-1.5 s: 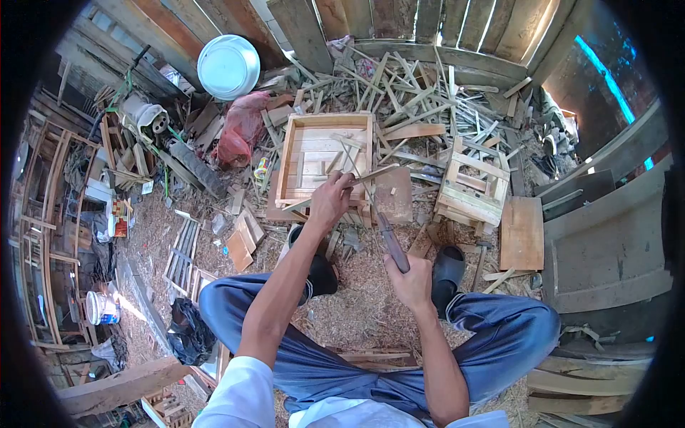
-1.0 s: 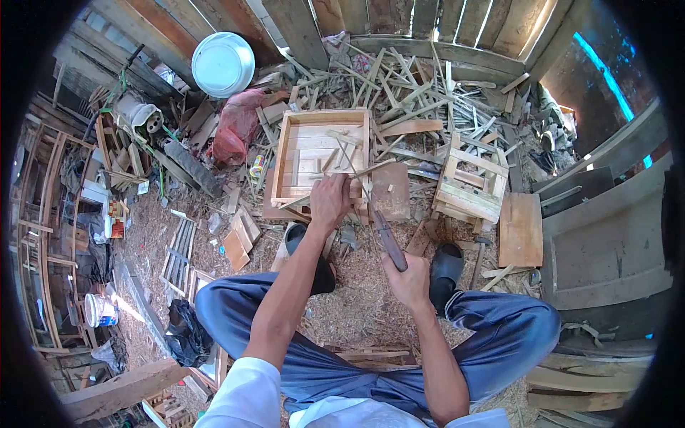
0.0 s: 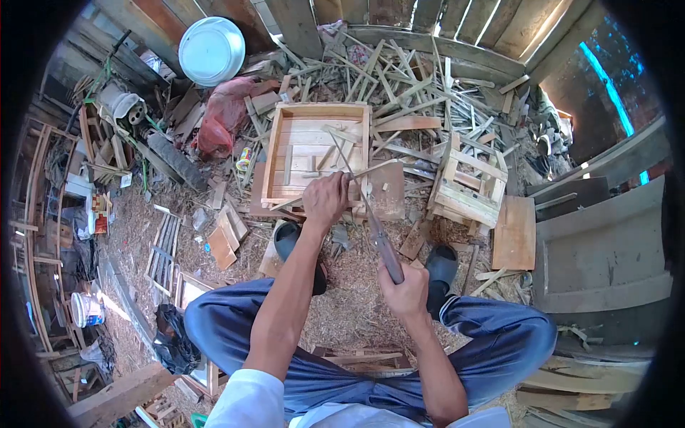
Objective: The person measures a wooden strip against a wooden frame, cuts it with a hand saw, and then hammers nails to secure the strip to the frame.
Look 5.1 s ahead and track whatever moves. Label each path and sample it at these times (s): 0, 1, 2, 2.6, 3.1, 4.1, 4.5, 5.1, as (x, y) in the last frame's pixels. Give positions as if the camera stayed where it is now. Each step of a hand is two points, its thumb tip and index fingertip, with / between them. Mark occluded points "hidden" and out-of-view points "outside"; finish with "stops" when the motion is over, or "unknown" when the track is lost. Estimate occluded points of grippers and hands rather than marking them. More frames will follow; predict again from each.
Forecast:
hand saw with brown handle: (374, 220) (378, 232) (375, 222) (368, 215) (356, 187) (364, 203) (370, 209) (365, 216)
left hand: (348, 172)/(339, 181) (347, 173)/(340, 179) (352, 172)/(344, 181) (347, 173)/(340, 180) (348, 173)/(343, 178) (349, 189)/(345, 184) (347, 186)/(342, 181) (350, 179)/(340, 179)
right hand: (383, 261)/(391, 272) (388, 280)/(394, 286) (389, 271)/(394, 280) (373, 261)/(378, 268) (363, 235)/(369, 242) (377, 249)/(384, 263) (381, 254)/(385, 264) (375, 259)/(378, 267)

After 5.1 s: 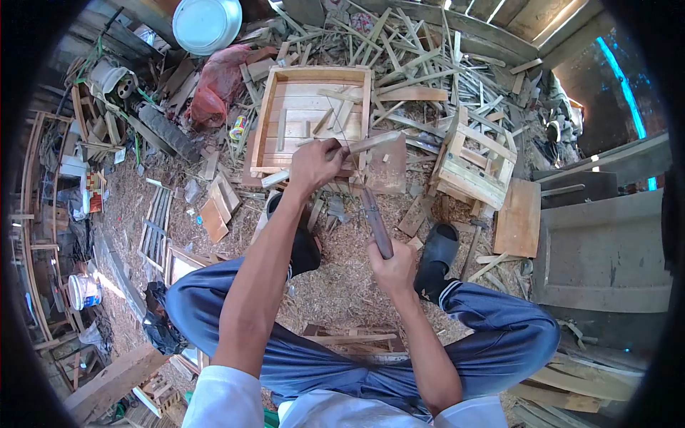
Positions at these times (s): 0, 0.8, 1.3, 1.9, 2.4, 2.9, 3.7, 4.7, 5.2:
hand saw with brown handle: (363, 188) (366, 185) (367, 187) (378, 220) (368, 201) (354, 157) (374, 196) (353, 157) (366, 190)
left hand: (347, 148)/(337, 147) (348, 147)/(339, 149) (347, 149)/(341, 148) (346, 150)/(338, 150) (346, 149)/(340, 147) (348, 149)/(338, 147) (323, 136)/(307, 112) stops
right hand: (372, 237)/(376, 245) (373, 230)/(382, 248) (377, 234)/(386, 253) (383, 273)/(386, 286) (370, 248)/(377, 259) (363, 208)/(371, 222) (382, 250)/(390, 263) (367, 214)/(376, 231) (373, 237)/(380, 253)

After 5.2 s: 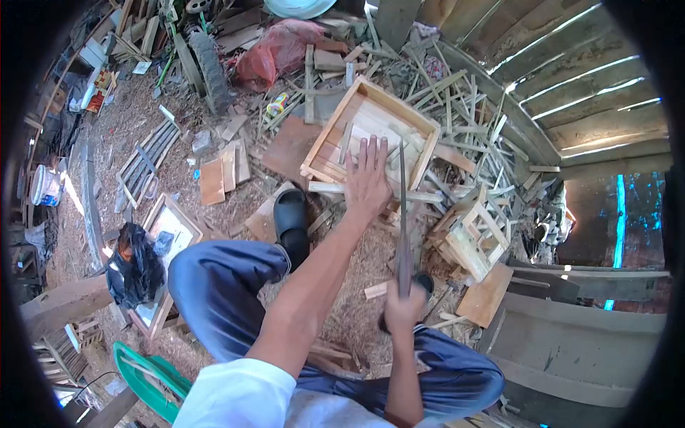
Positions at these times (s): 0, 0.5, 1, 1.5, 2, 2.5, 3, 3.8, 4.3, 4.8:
hand saw with brown handle: (404, 235) (406, 237) (405, 209) (404, 268) (415, 252) (414, 245) (416, 189) (498, 183) (487, 150) (472, 155)
thin wooden strip: (375, 193) (377, 194) (376, 195) (377, 190) (382, 184) (378, 182) (349, 190) (395, 189) (414, 162) (386, 163)
left hand: (381, 170)/(380, 136) (383, 171)/(381, 135) (381, 169)/(380, 135) (381, 169)/(376, 133) (384, 166)/(377, 130) (389, 165)/(381, 130) (382, 167)/(375, 135) (430, 206)/(423, 194) (453, 196)/(433, 179) (438, 183)/(409, 165)
right hand: (395, 277)/(393, 291) (399, 285)/(399, 301) (397, 251)/(396, 267) (396, 320)/(395, 334) (411, 302)/(409, 315) (410, 290)/(409, 302) (413, 232)/(409, 243) (494, 243)/(501, 246) (478, 210)/(487, 215) (459, 197)/(469, 201)

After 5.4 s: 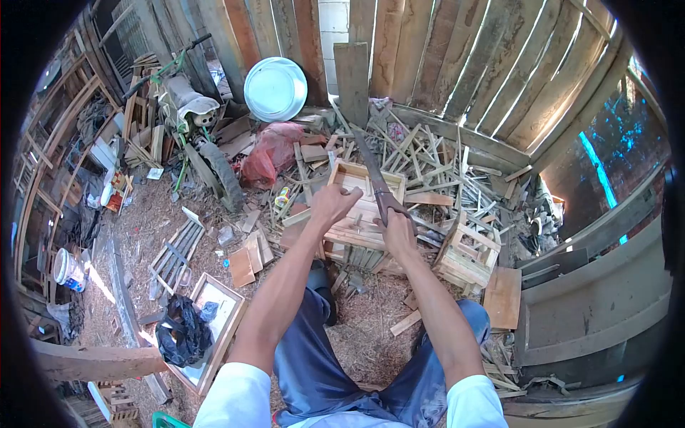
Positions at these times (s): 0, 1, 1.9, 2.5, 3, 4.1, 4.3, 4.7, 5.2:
hand saw with brown handle: (379, 186) (367, 208) stops
thin wooden strip: (324, 208) (456, 210) (471, 254) stops
left hand: (360, 188)/(343, 201) (443, 172)/(446, 177) (451, 240)/(447, 240) (450, 240)/(447, 240) (454, 242)/(448, 241) (446, 248)/(446, 241) stops
right hand: (377, 218)/(389, 217) (470, 229)/(460, 235) (492, 263)/(494, 261) (491, 270)/(491, 266) (491, 273)/(489, 269) (486, 278)/(491, 267) stops

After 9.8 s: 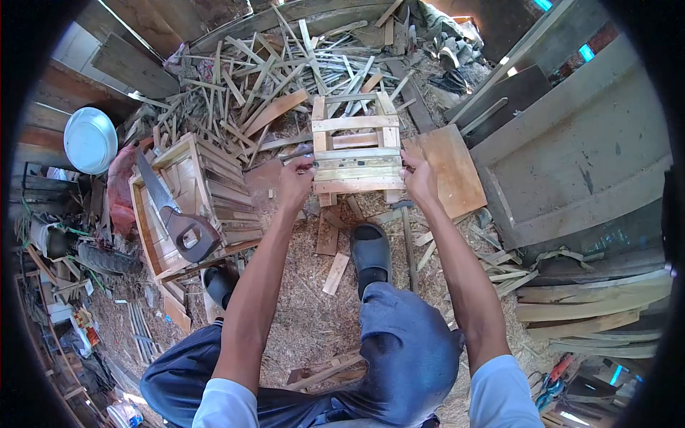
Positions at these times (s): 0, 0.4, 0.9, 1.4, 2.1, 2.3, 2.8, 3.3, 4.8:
hammer with wooden handle: (409, 242) (409, 242) (409, 242) (409, 242) (409, 242) (409, 242) (409, 242) hidden (122, 323)
left hand: (312, 166)/(311, 158) (311, 166)/(310, 156) (312, 167)/(311, 157) (312, 166)/(311, 157) (312, 167)/(311, 159) (311, 166)/(310, 157) (400, 226)/(402, 223) (421, 223)/(421, 221) (133, 337)/(128, 321)
right hand: (402, 170)/(402, 149) (402, 168)/(402, 149) (401, 169)/(401, 150) (400, 170)/(400, 150) (402, 169)/(400, 149) (402, 170)/(401, 149) (411, 233)/(414, 227) (419, 234)/(422, 230) (129, 325)/(130, 313)

